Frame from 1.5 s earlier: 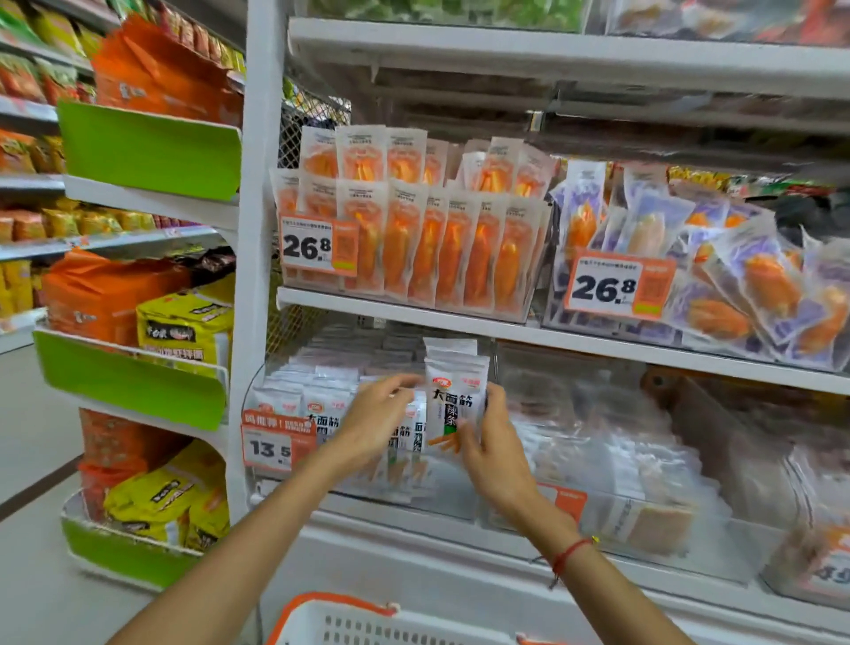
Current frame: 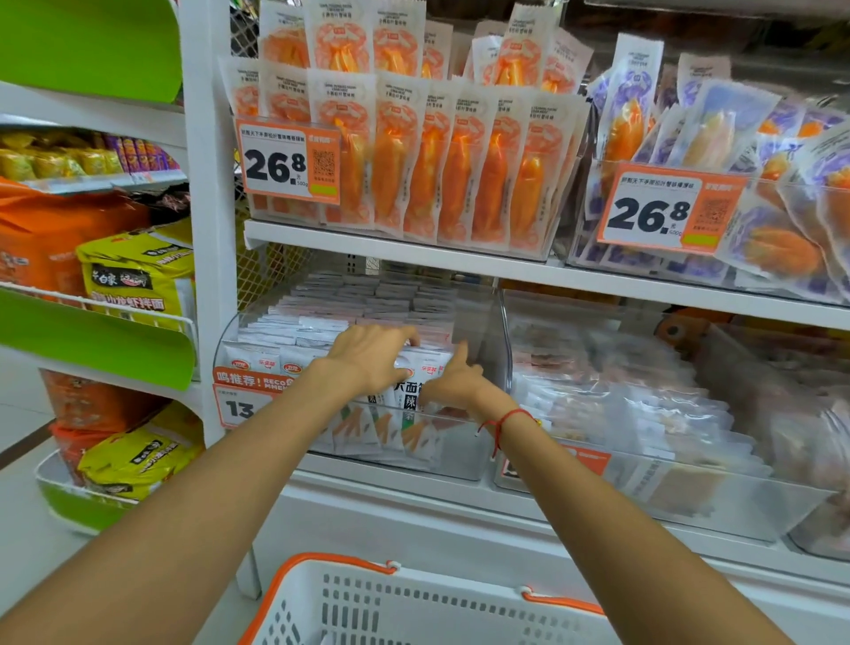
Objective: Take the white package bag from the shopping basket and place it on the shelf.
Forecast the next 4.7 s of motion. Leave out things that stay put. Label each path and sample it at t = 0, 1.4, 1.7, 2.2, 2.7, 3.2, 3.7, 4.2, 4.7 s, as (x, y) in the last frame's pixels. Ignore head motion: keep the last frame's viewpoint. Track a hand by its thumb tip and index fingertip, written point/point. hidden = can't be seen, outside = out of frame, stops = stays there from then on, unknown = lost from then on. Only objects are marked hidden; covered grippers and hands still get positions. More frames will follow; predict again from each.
white snack packets (small stack): (424, 410) (425, 390) stops
white snack packet: hidden outside outside outside outside outside (305, 572) (242, 514) (334, 342)
white snack packet: hidden outside outside outside outside outside (359, 631) (379, 531) (458, 351)
left hand: (415, 365)/(418, 334) (326, 528)/(349, 529) outside outside outside (393, 643)/(399, 617) (331, 484)/(334, 501) (270, 449)/(302, 461) (330, 344)/(338, 334)
right hand: (426, 394)/(468, 341) (402, 548)/(381, 557) outside outside outside (419, 630)/(407, 643) (398, 496)/(395, 492) (414, 466)/(379, 427) (458, 359)/(453, 364)

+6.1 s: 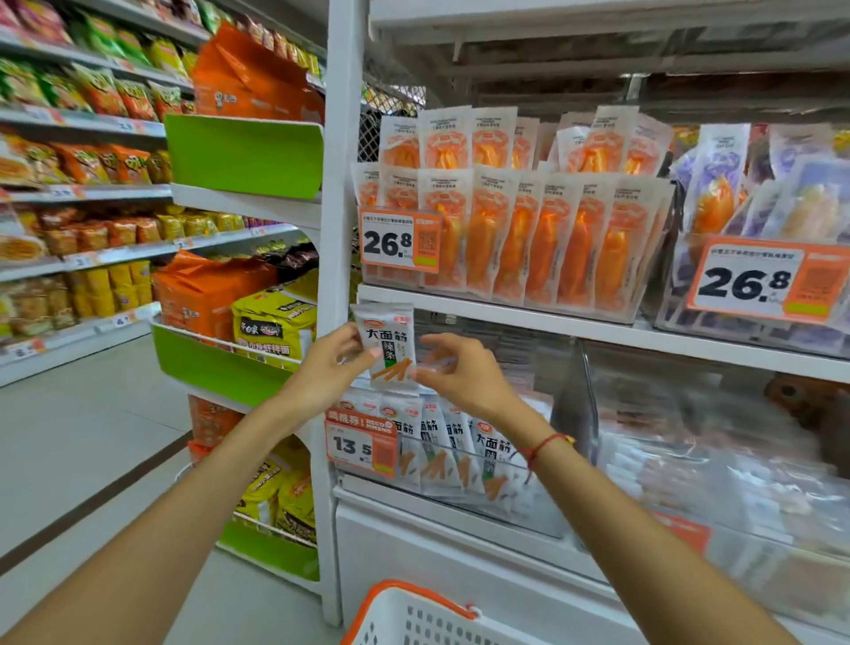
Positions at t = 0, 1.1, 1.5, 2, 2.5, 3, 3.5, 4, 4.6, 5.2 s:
white snack packet: (386, 347) (358, 397) (357, 400) (354, 397) hidden hidden hidden hidden hidden hidden
left hand: (382, 348)/(390, 334) (347, 372)/(359, 370) (348, 374)/(358, 368) (343, 370)/(362, 362) (461, 422)/(463, 372) (445, 424)/(474, 376) (389, 398)/(409, 372) (393, 389)/(405, 372) (399, 394)/(407, 390) (436, 392)/(440, 367)
right hand: (408, 372)/(417, 344) (367, 378)/(373, 377) (369, 378)/(363, 373) (365, 373)/(364, 366) (493, 427)/(562, 394) (477, 438)/(491, 411) (493, 448)/(552, 386) (425, 400)/(418, 376) (435, 411)/(443, 408) (458, 391)/(463, 382)

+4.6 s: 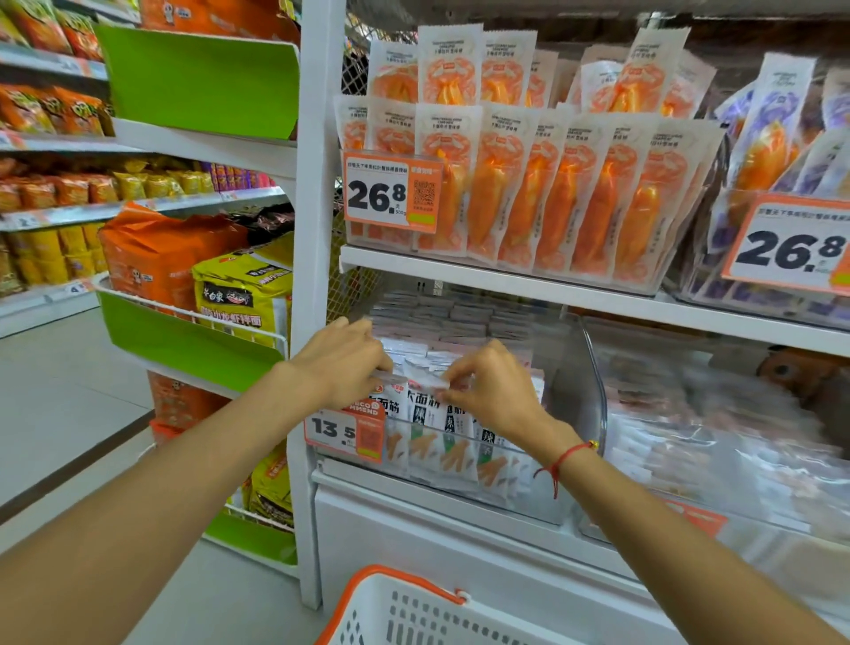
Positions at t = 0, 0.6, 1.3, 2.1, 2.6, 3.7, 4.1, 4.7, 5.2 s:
left hand: (388, 371)/(395, 366) (429, 369)/(433, 341) (434, 359)/(443, 357) (450, 372)/(455, 320) (485, 396)/(482, 356) (479, 437)/(493, 353) (477, 436)/(487, 350) (482, 437)/(490, 348) (479, 435)/(487, 341)
right hand: (428, 390)/(436, 387) (454, 368)/(458, 359) (449, 378)/(459, 378) (474, 411)/(500, 345) (482, 415)/(507, 361) (523, 354)/(492, 366) (517, 338)/(515, 350) (535, 360)/(520, 360) (510, 351)/(488, 370)

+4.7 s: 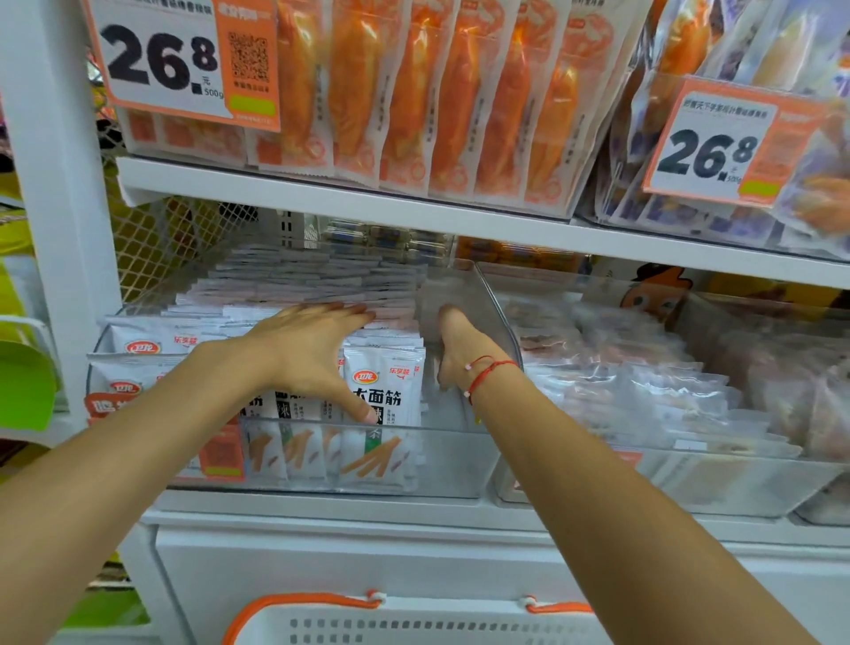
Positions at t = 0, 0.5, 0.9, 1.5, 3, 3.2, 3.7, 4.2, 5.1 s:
left hand: (383, 419)/(381, 305) (378, 417)/(376, 297) (301, 365)/(286, 303) (210, 331)/(199, 247) (164, 347)/(133, 361) (162, 359)/(151, 352) (173, 351)/(199, 277) (203, 371)/(218, 361) (257, 353)/(267, 352)
right hand: (433, 314)/(417, 317) (404, 307)/(381, 333) (335, 311)/(396, 328) (386, 297)/(415, 291) (237, 390)/(270, 379) (233, 368)/(272, 378) (236, 371)/(235, 328) (278, 341)/(265, 337) (323, 361)/(329, 330)

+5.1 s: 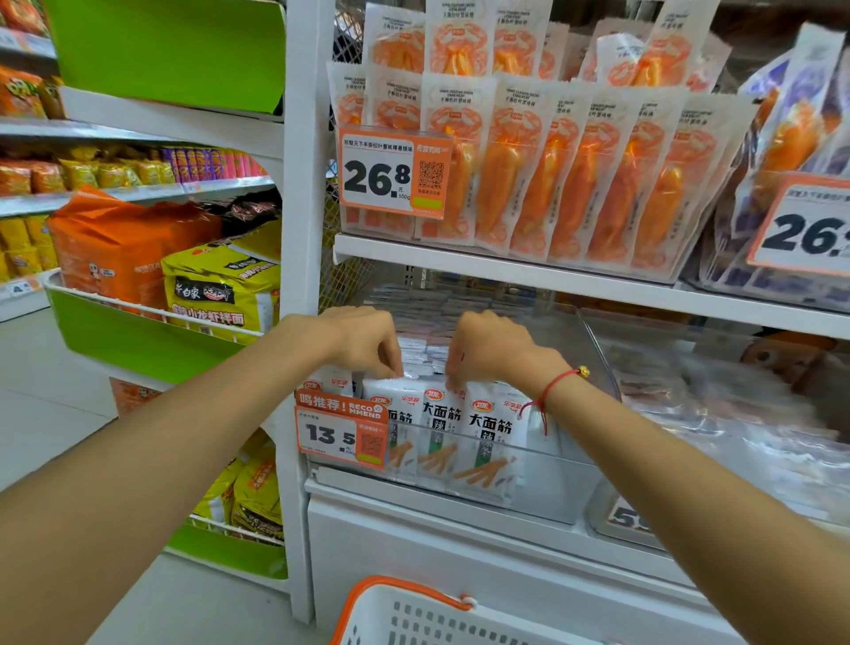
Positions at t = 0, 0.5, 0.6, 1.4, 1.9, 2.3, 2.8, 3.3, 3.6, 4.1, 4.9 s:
left hand: (401, 372)/(405, 372) (385, 388)/(356, 375) (394, 388)/(398, 371) (434, 372)/(450, 352) (440, 391)/(452, 339) (461, 405)/(475, 345) (373, 368)/(380, 337) (388, 346)/(399, 328) (402, 312)/(413, 298) (411, 330)/(414, 320) (419, 325)/(418, 307)
right hand: (447, 384)/(451, 359) (457, 368)/(459, 355) (473, 352)/(472, 354) (470, 416)/(490, 404) (466, 446)/(481, 428) (478, 353)/(469, 383) (422, 379)/(426, 347) (437, 359)/(450, 338) (445, 329)/(443, 311) (438, 341)/(438, 333) (427, 331)/(440, 312)

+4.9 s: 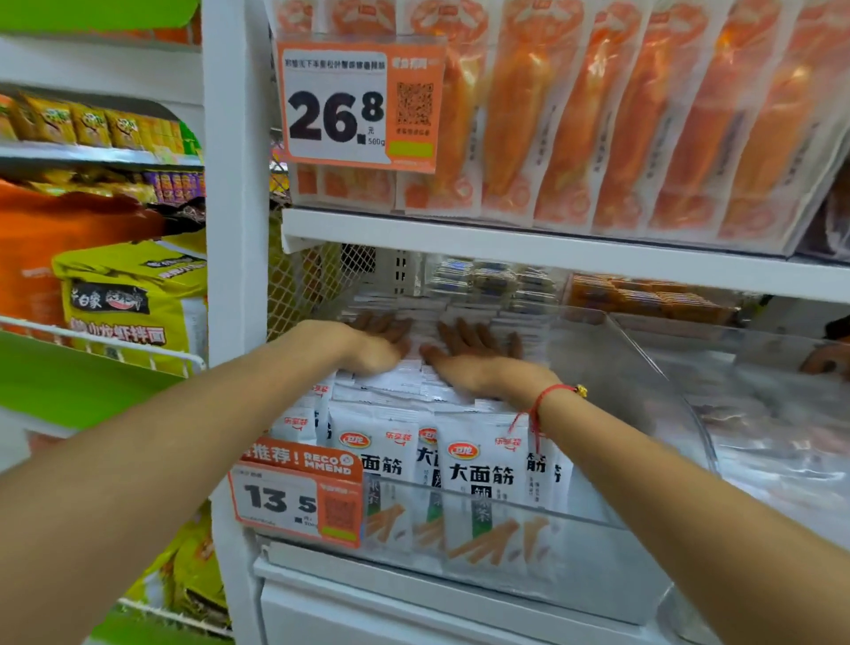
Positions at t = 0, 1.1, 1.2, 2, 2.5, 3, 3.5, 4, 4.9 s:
left hand: (410, 340)/(409, 318) (418, 335)/(420, 315) (414, 328)/(412, 312) (490, 440)/(491, 384) (487, 456)/(493, 363) (478, 456)/(463, 342) (391, 439)/(366, 342) (258, 438)/(257, 344) outside/(824, 457)
right hand: (421, 346)/(436, 323) (455, 341)/(456, 318) (456, 340)/(458, 319) (572, 446)/(596, 442) (529, 373)/(499, 411) (537, 382)/(520, 408) (515, 396)/(526, 425) (490, 454)/(497, 360) outside

